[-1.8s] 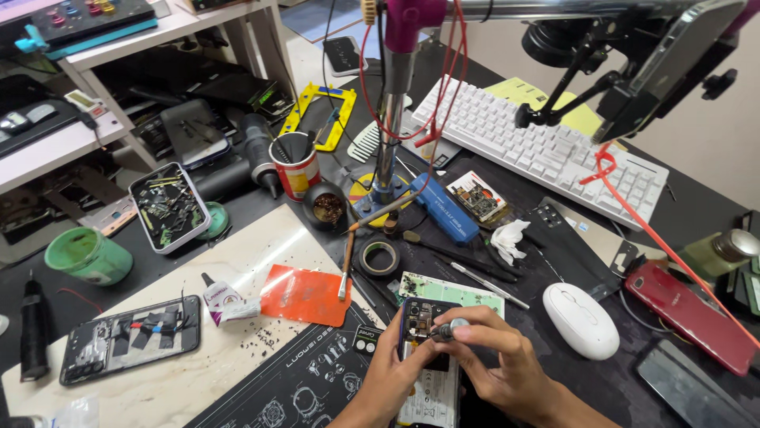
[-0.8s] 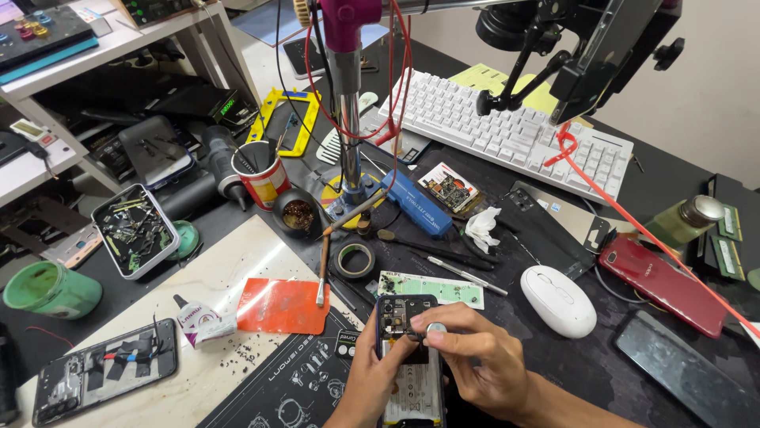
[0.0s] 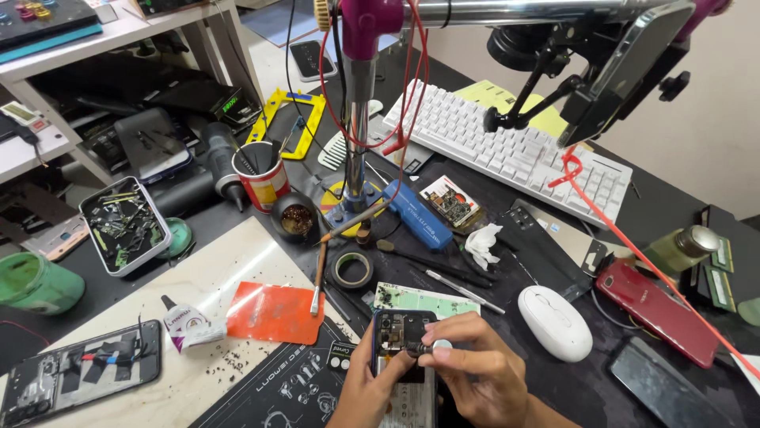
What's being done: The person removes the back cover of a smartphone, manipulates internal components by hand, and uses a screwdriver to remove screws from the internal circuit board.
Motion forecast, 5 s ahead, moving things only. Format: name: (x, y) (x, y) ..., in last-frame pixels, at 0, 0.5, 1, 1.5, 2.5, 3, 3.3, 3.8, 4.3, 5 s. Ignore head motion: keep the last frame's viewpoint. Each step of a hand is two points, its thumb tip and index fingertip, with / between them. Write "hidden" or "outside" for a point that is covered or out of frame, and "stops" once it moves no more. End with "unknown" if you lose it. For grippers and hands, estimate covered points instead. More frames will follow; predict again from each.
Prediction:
opened smartphone with exposed battery: (404, 383) (405, 379) (405, 381) (405, 379) (404, 380) (408, 385) (403, 387) (403, 382) (401, 384) (416, 370)
black precision screwdriver with silver cap: (432, 350) (410, 334) (426, 331) (424, 336) (411, 345) (422, 354) (418, 360) (423, 361) (421, 355) (508, 333)
left hand: (411, 349)/(401, 310) (404, 354)/(401, 319) (409, 353)/(406, 318) (410, 349)/(409, 317) (407, 346)/(402, 316) (407, 357)/(395, 315) (403, 359)/(392, 320) (403, 355)/(389, 315) (406, 358)/(392, 320) (422, 341)/(421, 307)
right hand: (422, 357)/(443, 348) (408, 361)/(420, 329) (421, 352)/(449, 316) (417, 354)/(443, 326) (418, 364)/(431, 339) (411, 373)/(431, 358) (408, 370)/(434, 361) (417, 367)/(437, 361) (412, 375)/(437, 350) (501, 353)/(502, 326)

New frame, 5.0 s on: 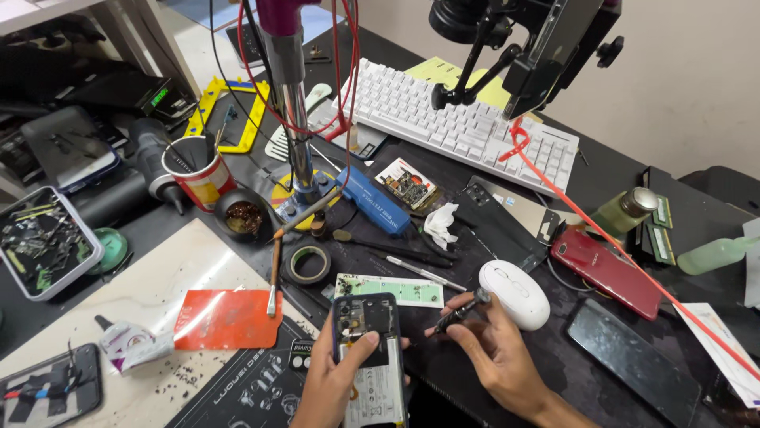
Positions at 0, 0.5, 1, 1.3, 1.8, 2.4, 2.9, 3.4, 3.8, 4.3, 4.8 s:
opened smartphone with exposed battery: (370, 364) (377, 373) (374, 383) (370, 382) (367, 374) (364, 375) (366, 375) (364, 376) (364, 378) (367, 375) (366, 372)
black precision screwdriver with silver cap: (458, 314) (447, 321) (458, 313) (460, 314) (462, 311) (424, 317) (404, 312) (403, 331) (405, 339) (407, 329) (390, 328)
left hand: (373, 335)/(372, 299) (388, 350)/(384, 311) (385, 353)/(370, 310) (378, 350)/(364, 309) (375, 346)/(348, 293) (379, 349)/(382, 343) (384, 354)/(381, 330) (369, 343)/(361, 299) (369, 343)/(363, 299) (370, 342)/(363, 301) (372, 337)/(365, 298)
right hand: (453, 334)/(452, 307) (444, 341)/(443, 319) (454, 325)/(454, 302) (454, 325)/(453, 304) (457, 323)/(456, 302) (422, 331)/(420, 309) (405, 337)/(401, 302) (409, 351)/(421, 328) (400, 357)/(417, 338) (401, 343)/(417, 324) (406, 339)/(409, 325)

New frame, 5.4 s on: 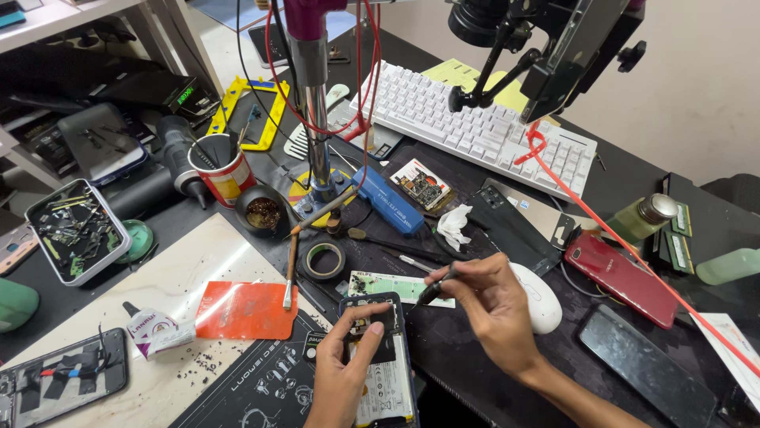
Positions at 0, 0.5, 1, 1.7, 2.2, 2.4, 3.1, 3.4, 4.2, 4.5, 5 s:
black precision screwdriver with silver cap: (432, 290) (431, 297) (429, 304) (426, 310) (426, 310) (427, 310) (421, 322) (421, 317) (428, 310) stops
left hand: (379, 328)/(387, 311) (397, 339)/(399, 329) (397, 342)/(396, 333) (396, 341)/(397, 338) (396, 344)/(398, 339) (398, 345)/(400, 339) (398, 344)/(401, 339) (399, 344)/(402, 339) (389, 336)/(386, 293) stops
right hand: (453, 286)/(459, 271) (457, 289)/(470, 269) (452, 300)/(464, 280) (450, 308)/(461, 289) (449, 307)/(460, 289) (449, 307)/(461, 289) (441, 323)/(454, 307) (442, 316)/(454, 298) (424, 326)/(447, 309) stops

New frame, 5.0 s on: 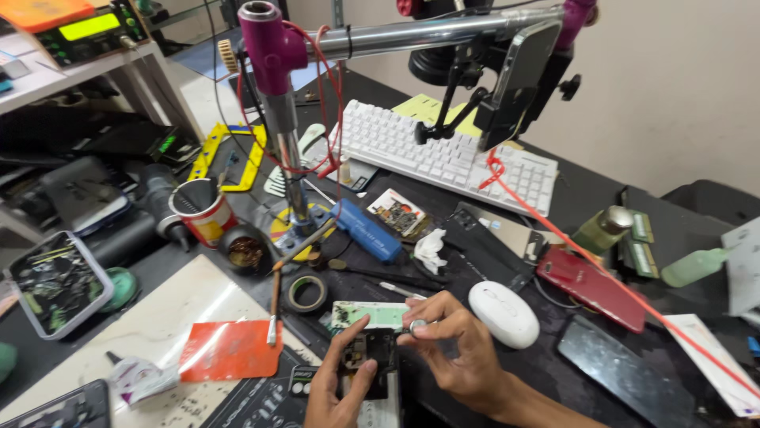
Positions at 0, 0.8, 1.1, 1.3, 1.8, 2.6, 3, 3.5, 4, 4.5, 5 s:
opened smartphone with exposed battery: (372, 398) (363, 383) (364, 385) (369, 388) (370, 391) (372, 396) (372, 391) (374, 390) (376, 392) (371, 391) (369, 387)
black precision screwdriver with silver cap: (407, 332) (414, 306) (417, 306) (421, 311) (412, 327) (415, 324) (409, 324) (404, 332) (407, 335) (405, 340) (403, 320)
left hand: (373, 361)/(368, 320) (368, 354)/(372, 336) (377, 360)/(377, 351) (388, 371)/(386, 355) (383, 370)/(379, 367) (385, 370)/(381, 370) (384, 370)/(381, 370) (388, 374)/(384, 371) (388, 373)/(384, 371) (384, 380)/(382, 376) (385, 370)/(361, 325)
right hand: (404, 342)/(418, 328) (426, 305)/(431, 288) (433, 302)/(441, 284) (440, 305)/(453, 283) (430, 322)/(444, 300) (432, 314)/(446, 292) (426, 323)/(440, 300) (421, 328)/(432, 305) (425, 327)/(433, 304) (415, 333)/(427, 309) (422, 321)/(433, 298)

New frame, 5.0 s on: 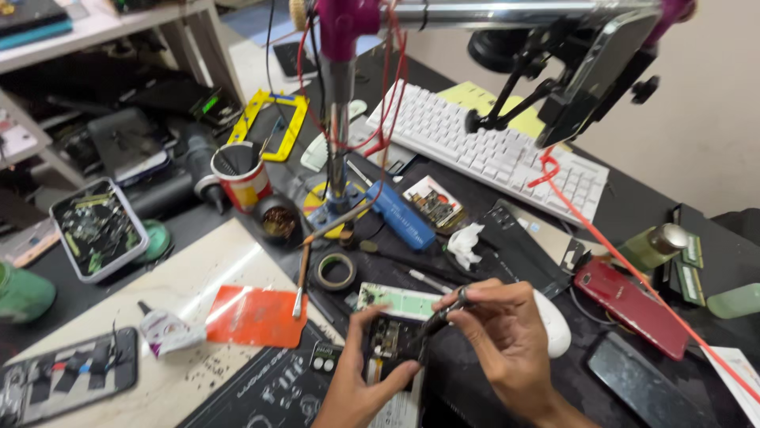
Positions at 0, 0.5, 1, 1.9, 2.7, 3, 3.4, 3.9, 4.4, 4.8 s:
black precision screwdriver with silver cap: (438, 317) (386, 307) (383, 306) (386, 310) (377, 305) (378, 303) (378, 301) (385, 303) (375, 296) (395, 283)
left hand: (411, 365)/(390, 316) (395, 346)/(390, 317) (394, 351)/(385, 318) (397, 356)/(390, 326) (393, 350)/(388, 320) (394, 350)/(395, 323) (396, 350)/(394, 322) (396, 356)/(389, 324) (391, 353)/(379, 322) (393, 350)/(382, 318)
right hand: (458, 321)/(473, 299) (402, 317)/(404, 302) (378, 319)/(388, 300) (380, 322)/(394, 304) (385, 314)/(395, 296) (384, 317)/(394, 298) (385, 315)/(391, 300) (390, 316)/(401, 300) (378, 315)/(387, 288) (401, 309)/(400, 262)

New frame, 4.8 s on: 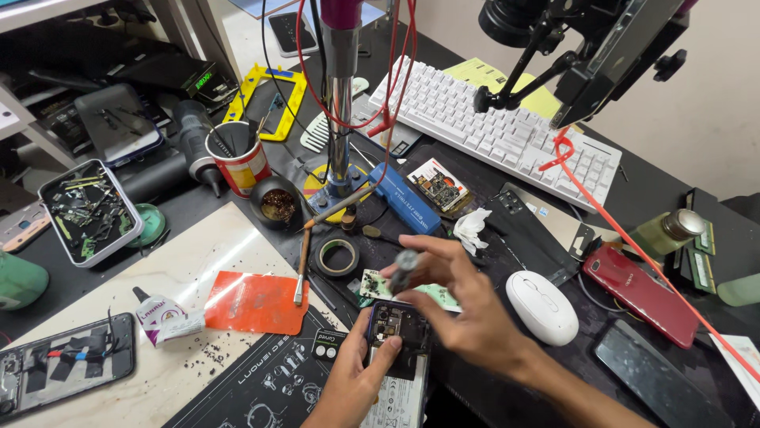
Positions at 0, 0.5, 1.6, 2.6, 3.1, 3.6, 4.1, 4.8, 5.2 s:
opened smartphone with exposed battery: (395, 373) (388, 366) (383, 360) (392, 267) (362, 360) (359, 359) (377, 378) (386, 376) (386, 377)
black precision screwdriver with silver cap: (401, 273) (454, 249) (462, 263) (485, 254) (478, 251) (448, 289) (467, 276) (453, 298) (452, 303)
left hand: (397, 340)/(385, 306) (382, 331)/(383, 311) (374, 327)/(375, 307) (339, 284)/(349, 271) (359, 297)/(372, 303) (358, 295)/(361, 282) (395, 328)/(397, 320) (407, 340)/(408, 336) (408, 343)/(409, 341)
right hand: (407, 300)/(407, 252) (455, 264)/(450, 238) (464, 263)/(450, 260) (461, 263)/(470, 273) (478, 261)/(456, 256) (446, 309)/(437, 294) (478, 280)/(469, 261) (466, 301)/(459, 282) (460, 312)/(463, 295)

